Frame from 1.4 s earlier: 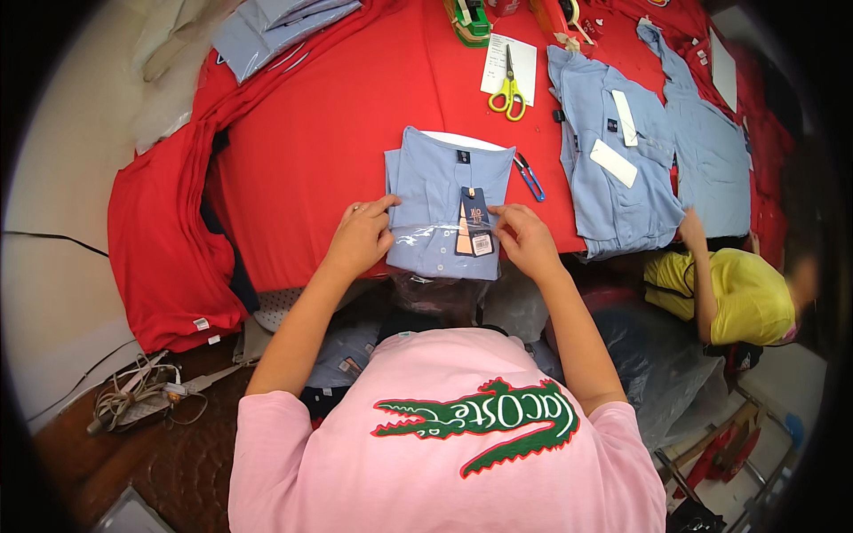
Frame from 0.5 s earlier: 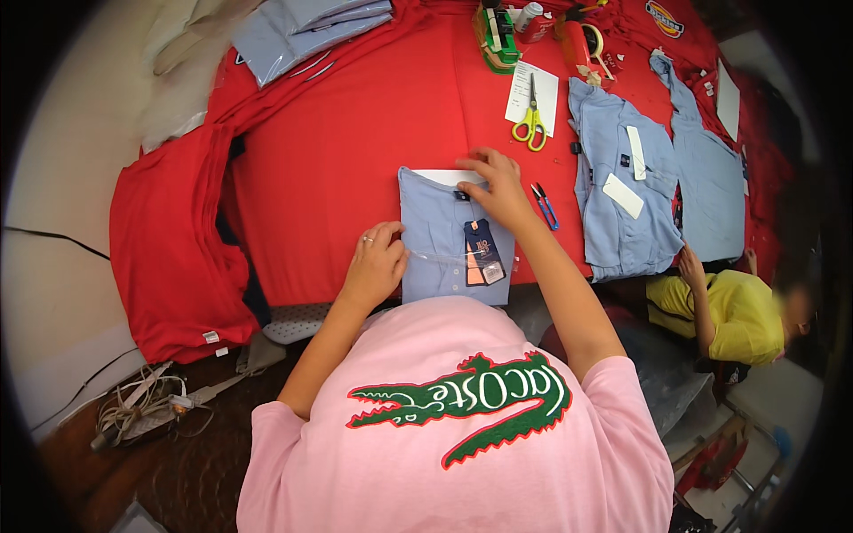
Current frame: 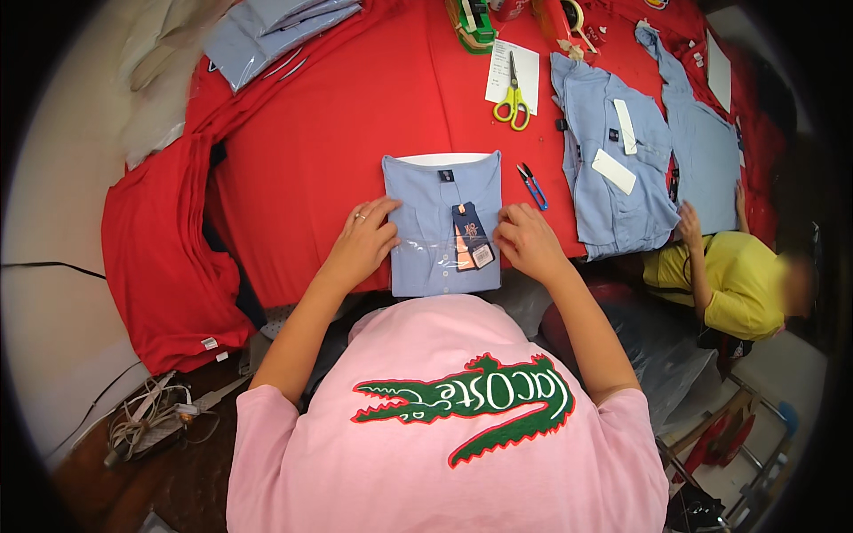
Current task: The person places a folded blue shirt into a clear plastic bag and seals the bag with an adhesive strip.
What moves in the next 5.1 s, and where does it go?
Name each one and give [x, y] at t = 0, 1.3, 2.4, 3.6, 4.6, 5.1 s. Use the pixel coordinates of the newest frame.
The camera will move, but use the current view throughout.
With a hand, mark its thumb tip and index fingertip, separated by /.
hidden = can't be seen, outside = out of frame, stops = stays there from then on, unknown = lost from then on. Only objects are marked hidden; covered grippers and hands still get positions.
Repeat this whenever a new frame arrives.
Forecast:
folded blue shirt with hang tags: [444, 224] [436, 199] [408, 122] [406, 125] [408, 119] [409, 114]
clear plastic bag: [445, 269] [436, 208] [413, 138] stops
left hand: [397, 238]/[390, 232] [362, 134]/[354, 138] [432, 181]/[445, 155] [413, 116]/[408, 84] [425, 183]/[422, 176] [420, 172]/[413, 167]
right hand: [503, 242]/[503, 236] [515, 132]/[519, 123] [428, 256]/[421, 223] [413, 116]/[424, 83] [442, 226]/[431, 204] [440, 232]/[436, 199]

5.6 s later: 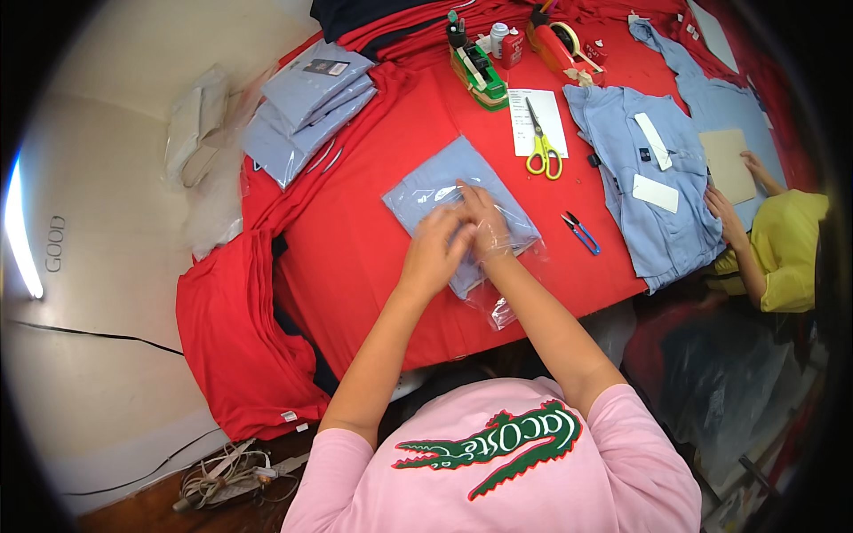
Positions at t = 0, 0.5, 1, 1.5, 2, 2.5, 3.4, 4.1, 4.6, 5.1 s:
folded blue shirt with hang tags: [457, 211] [460, 212] [464, 220] [463, 215] [459, 214] [462, 217] [469, 221] stops
clear plastic bag: [464, 224] [466, 225] [473, 238] [473, 236] [468, 232] [472, 234] [477, 240] stops
left hand: [464, 229]/[465, 213] [428, 221]/[435, 191] [457, 220]/[446, 186] [518, 261]/[514, 220] [526, 265]/[526, 227] [517, 282]/[521, 244] [520, 282]/[527, 247] [519, 284]/[523, 247] [517, 282]/[520, 242] [504, 276]/[503, 234]
right hand: [461, 209]/[460, 181] [458, 194]/[460, 188] [578, 330]/[581, 332] [551, 287]/[548, 273] [561, 313]/[562, 310] [519, 321]/[515, 301] [487, 341]/[481, 332] [546, 320]/[538, 308] [499, 355]/[497, 341] [486, 375]/[479, 370]

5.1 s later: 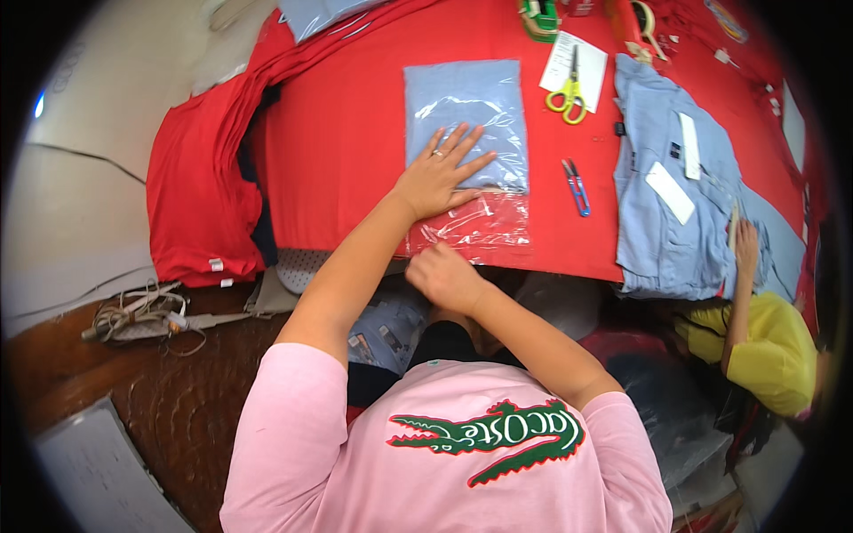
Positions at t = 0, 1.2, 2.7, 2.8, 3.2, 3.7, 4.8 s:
folded blue shirt with hang tags: [465, 127] [456, 150] [469, 156] [469, 154] [469, 148] [464, 167] [330, 2]
clear plastic bag: [467, 152] [456, 154] [469, 156] [469, 154] [469, 148] [464, 167] [330, 2]
left hand: [481, 196]/[496, 153] [410, 171]/[418, 177] unknown
right hand: [421, 288]/[417, 280] [514, 188]/[506, 197] [478, 163]/[489, 125] [478, 164]/[489, 126] [477, 151]/[486, 114] [497, 144]/[518, 130] unknown

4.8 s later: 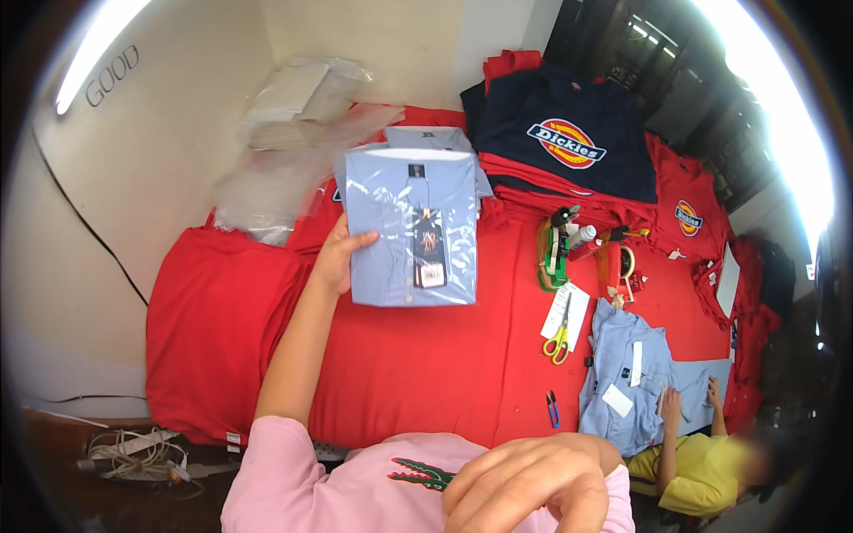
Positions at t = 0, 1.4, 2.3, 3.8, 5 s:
folded blue shirt with hang tags: [412, 227] [433, 225] [449, 382] [455, 394] [459, 330]
clear plastic bag: [412, 227] [433, 225] [449, 382] [480, 387] [470, 344]
left hand: [377, 236]/[375, 206] [389, 241]/[383, 239] [424, 376]/[423, 360] [446, 386]/[441, 356] [421, 353]/[449, 349]
right hand: outside [485, 325]/[498, 306] [491, 349]/[493, 332] [563, 370]/[573, 355] [489, 425]/[487, 417]

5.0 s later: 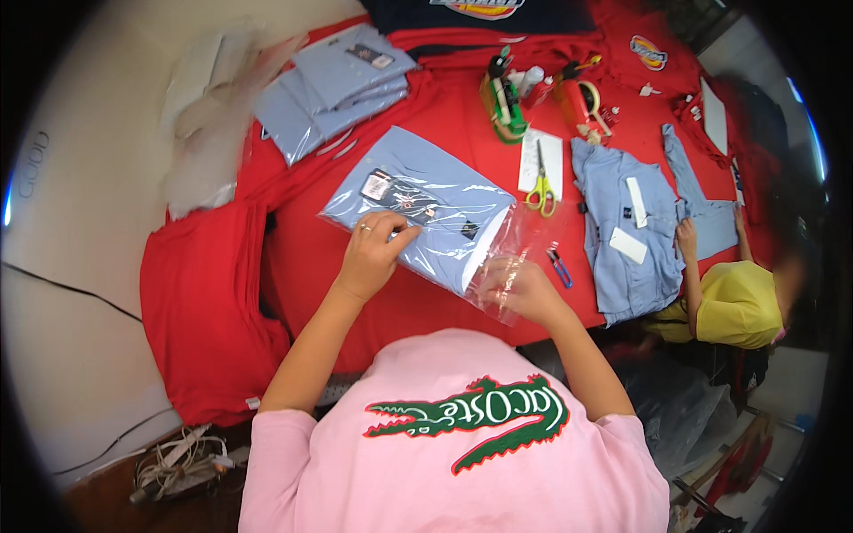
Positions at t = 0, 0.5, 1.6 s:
folded blue shirt with hang tags: [420, 207] [423, 227] [430, 221]
clear plastic bag: [437, 217] [435, 237] [440, 230]
left hand: [391, 244]/[416, 228] [378, 254]/[378, 233] [395, 226]/[376, 200]
right hand: [490, 299]/[484, 292] [467, 294]/[459, 262] [453, 215]/[451, 206]

